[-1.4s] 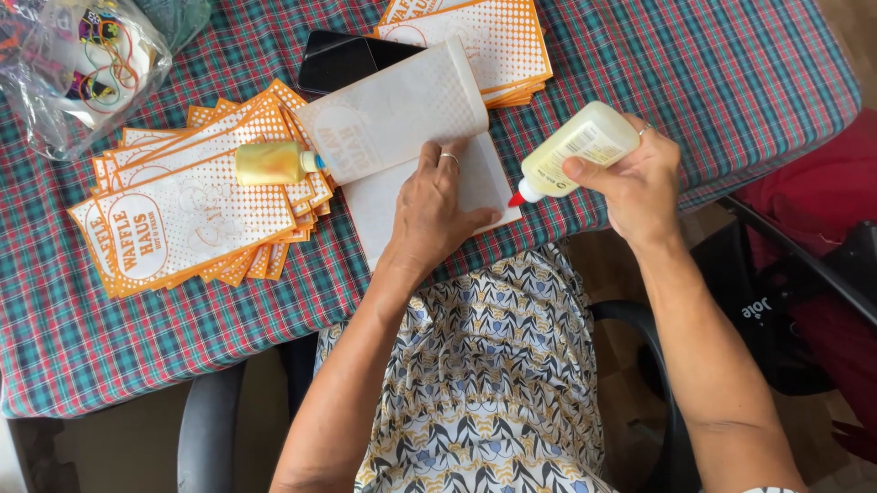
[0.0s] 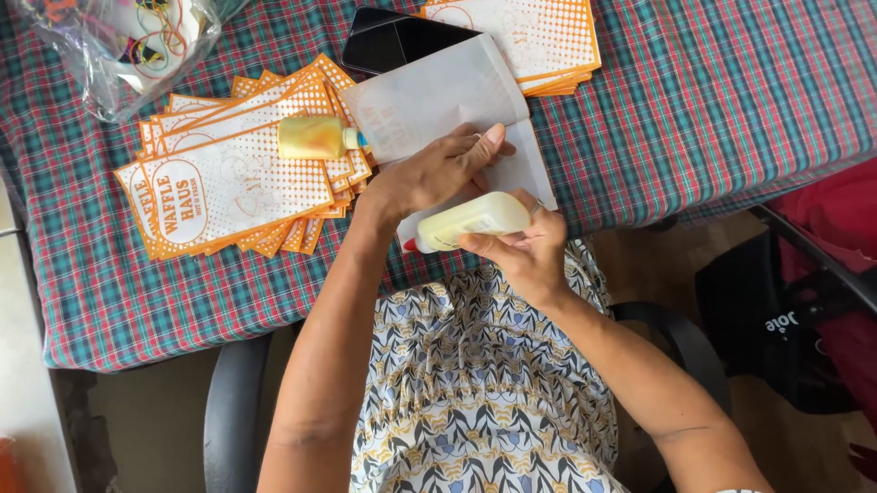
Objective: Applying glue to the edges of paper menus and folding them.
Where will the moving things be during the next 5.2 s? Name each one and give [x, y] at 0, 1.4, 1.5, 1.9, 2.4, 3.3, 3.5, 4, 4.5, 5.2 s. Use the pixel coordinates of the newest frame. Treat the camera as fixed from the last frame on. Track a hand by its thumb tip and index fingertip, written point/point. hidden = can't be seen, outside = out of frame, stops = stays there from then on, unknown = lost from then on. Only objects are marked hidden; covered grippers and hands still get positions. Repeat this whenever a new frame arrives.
glue bottle with red cap: [470, 223] [641, 128] stops
small yellow glue bottle with blue cap: [318, 138] [318, 138] [318, 138] [318, 138] [318, 138] [318, 138] [318, 138] [318, 138] [318, 138] [209, 121]
orange and white paper menu: [449, 144] [468, 174] [465, 173] [462, 174] [461, 174] [474, 172] [472, 176] [459, 179] [465, 219] [284, 146]
left hand: [503, 121]/[504, 161] [447, 236]/[445, 230] [447, 235]/[443, 230] [443, 234]/[442, 231] [440, 234]/[441, 234] [463, 178]/[429, 143] [434, 188]/[382, 162] [495, 245]/[385, 162] [288, 157]/[278, 81] [230, 146]/[198, 103]
right hand: [462, 239]/[480, 217] [551, 199]/[538, 198] [545, 201]/[534, 202] [539, 201]/[533, 202] [537, 203]/[534, 206] [540, 206]/[520, 122] [539, 210]/[518, 131] [493, 218]/[482, 155] [533, 226]/[479, 228] [314, 180]/[294, 147]

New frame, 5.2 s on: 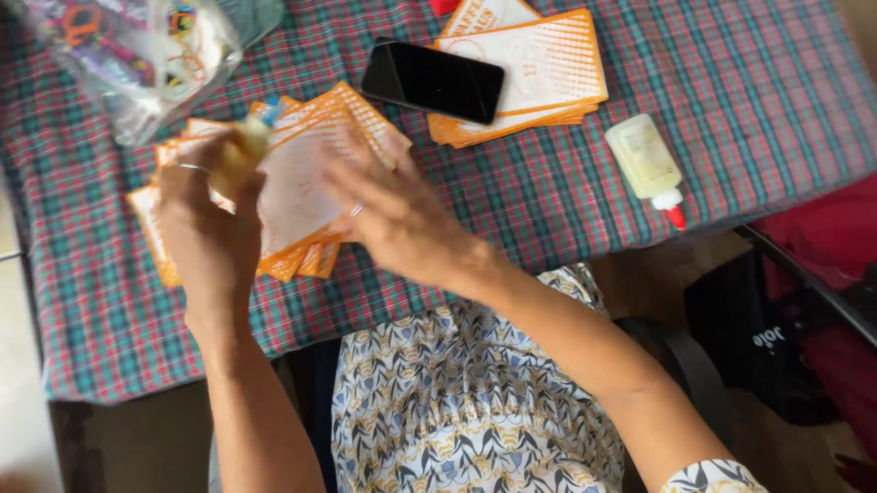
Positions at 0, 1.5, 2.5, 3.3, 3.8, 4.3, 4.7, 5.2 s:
glue bottle with red cap: [647, 162] [647, 162] [647, 162] [647, 162] [645, 152] [692, 157] [680, 166] [663, 161]
small yellow glue bottle with blue cap: [240, 153] [287, 169] stops
orange and white paper menu: [523, 63] [495, 231] [499, 227] [490, 218] [487, 216] [475, 204] [470, 178] [470, 179]
left hand: [257, 176]/[231, 136] [506, 257]/[491, 242] [511, 221]/[507, 205] [589, 321]/[565, 278] [523, 229]/[504, 243] [523, 226]/[526, 187] [531, 228]/[524, 172] [534, 232]/[526, 168]
right hand: [338, 209]/[321, 178] [570, 265]/[541, 259] [626, 227]/[606, 217] [570, 219]/[546, 178] [651, 165]/[662, 128] [660, 178]/[691, 137] [664, 184]/[704, 139] [646, 177]/[684, 146]

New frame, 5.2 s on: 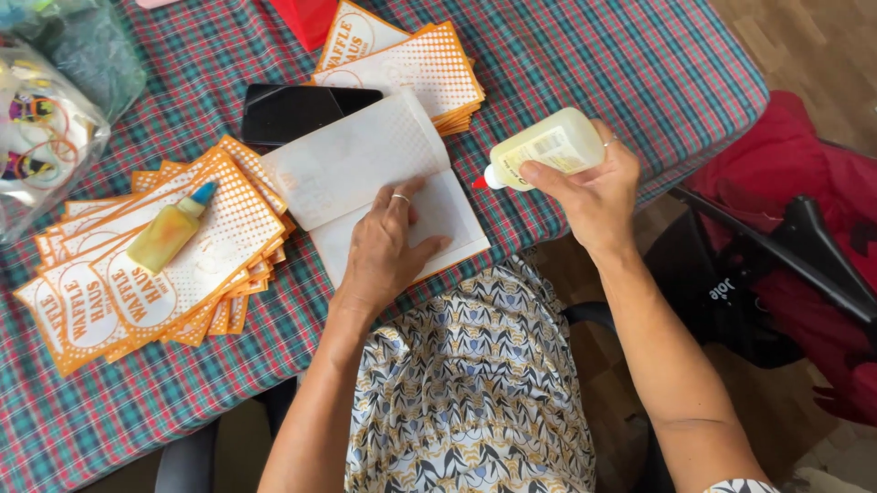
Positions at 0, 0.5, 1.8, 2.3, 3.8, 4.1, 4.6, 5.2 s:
glue bottle with red cap: [544, 152] [519, 164] [521, 220] [410, 272] [547, 156] stops
orange and white paper menu: [378, 200] [379, 197] [379, 198] [372, 199] [393, 233] stops
left hand: [443, 242]/[420, 182] [448, 250]/[419, 181] [428, 216]/[424, 188] [402, 178]/[420, 222] [367, 296]/[372, 289] stops
right hand: [524, 171]/[552, 136] [495, 182]/[523, 147] [500, 240]/[527, 206] [404, 289]/[416, 260] [477, 244]/[470, 248] stops

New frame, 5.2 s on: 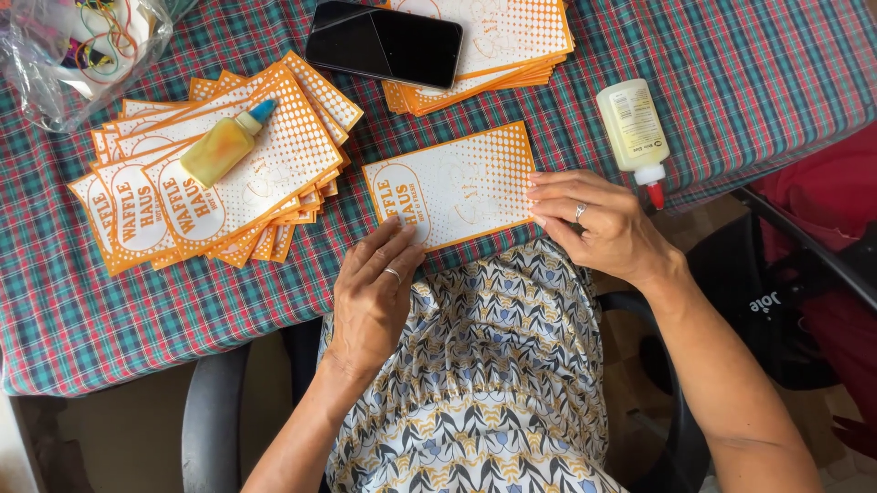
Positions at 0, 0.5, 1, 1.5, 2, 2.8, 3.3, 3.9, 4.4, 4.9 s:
small yellow glue bottle with blue cap: [223, 148] [223, 148] [223, 148] [223, 148] [223, 148] [223, 148] [223, 148] outside [275, 144] [275, 144]
orange and white paper menu: [451, 186] [452, 192] [449, 195] [457, 192] [453, 192] [259, 148] [80, 142] [220, 174] stops
orange and white paper menu: [482, 30] [482, 30] [482, 30] [482, 30] [482, 30] [503, 120] [467, 160] [467, 160] [467, 160] [484, 166]
left hand: [419, 254]/[421, 249] [424, 279]/[426, 248] [486, 205]/[485, 157] [396, 198]/[362, 166] [480, 243]/[347, 166] [160, 199]/[173, 136] [34, 211]/outside [285, 223]/[226, 166] [269, 184]/[237, 168] [484, 215]/[475, 167]
right hand: [534, 211]/[525, 212] [538, 217]/[510, 141] [541, 219]/[508, 138] [537, 219]/[507, 137] [565, 177]/[523, 107] [573, 187]/[512, 159] [312, 184]/[272, 156] [286, 33]/outside [441, 63]/[429, 18] [612, 96]/[616, 56]

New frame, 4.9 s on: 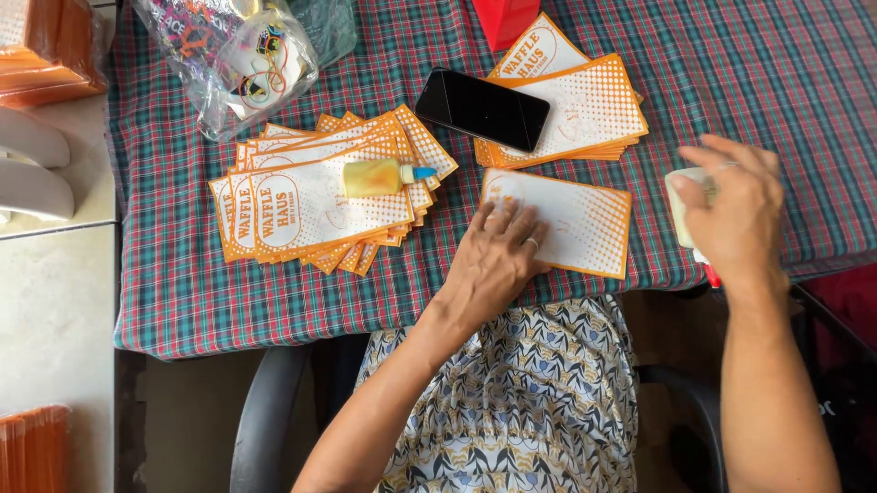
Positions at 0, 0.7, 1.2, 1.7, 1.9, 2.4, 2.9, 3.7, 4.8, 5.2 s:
glue bottle with red cap: [688, 212] [770, 204] [745, 216] outside [743, 223] [738, 216] [695, 213] [651, 180] [581, 270] [540, 266]
orange and white paper menu: [555, 223] [545, 214] [538, 222] [558, 227] [544, 221] [527, 215] [517, 221] [510, 214] [518, 214] [519, 212]
left hand: [545, 266]/[544, 223] [555, 247]/[532, 260] [535, 257]/[531, 251] [557, 218]/[536, 230] [548, 207]/[539, 212] [574, 261]/[573, 223] [554, 246]/[543, 200] [561, 265]/[540, 196] [563, 219]/[539, 241] [535, 193]/[543, 223]
right hand: [677, 180]/[685, 148] [790, 181]/[793, 169] [735, 208]/[749, 186] outside [723, 227]/[766, 208] [739, 222]/[762, 201] [687, 220]/[723, 205] [625, 181]/[664, 163] [568, 277]/[597, 261] [541, 277]/[559, 252]

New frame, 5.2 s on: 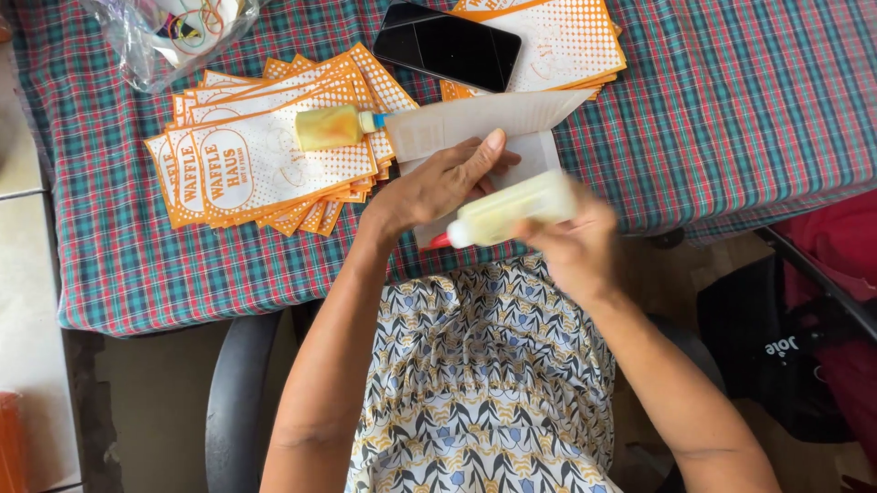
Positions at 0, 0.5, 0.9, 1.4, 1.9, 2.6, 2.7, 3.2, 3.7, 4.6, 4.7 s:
glue bottle with red cap: [510, 212] [642, 149] [653, 142] stops
small yellow glue bottle with blue cap: [336, 127] [336, 127] [336, 127] [336, 127] [336, 127] [336, 127] [336, 127] [336, 127] [336, 127] [344, 112] [363, 75]
orange and white paper menu: [484, 153] [487, 187] [482, 187] [481, 186] [483, 186] [487, 186] [489, 183] [495, 184] [487, 250] [251, 126] [254, 131]
left hand: [498, 127]/[512, 167] [457, 246]/[464, 248] [430, 242]/[435, 237] [433, 243]/[437, 238] [451, 220]/[444, 221] [421, 201]/[412, 162] [471, 196]/[406, 157] [513, 234]/[402, 150] [461, 263]/[491, 229] [226, 177]/[230, 110] [247, 174]/[248, 119]
right hand: [511, 225]/[529, 197] [643, 135]/[685, 90] [554, 217]/[548, 217] [552, 218]/[545, 214] [563, 220]/[537, 136] [562, 216]/[542, 134] [557, 221]/[544, 130] [581, 220]/[550, 123] [542, 95]/[533, 40] [334, 143]/[327, 102] [365, 99]/[368, 49]

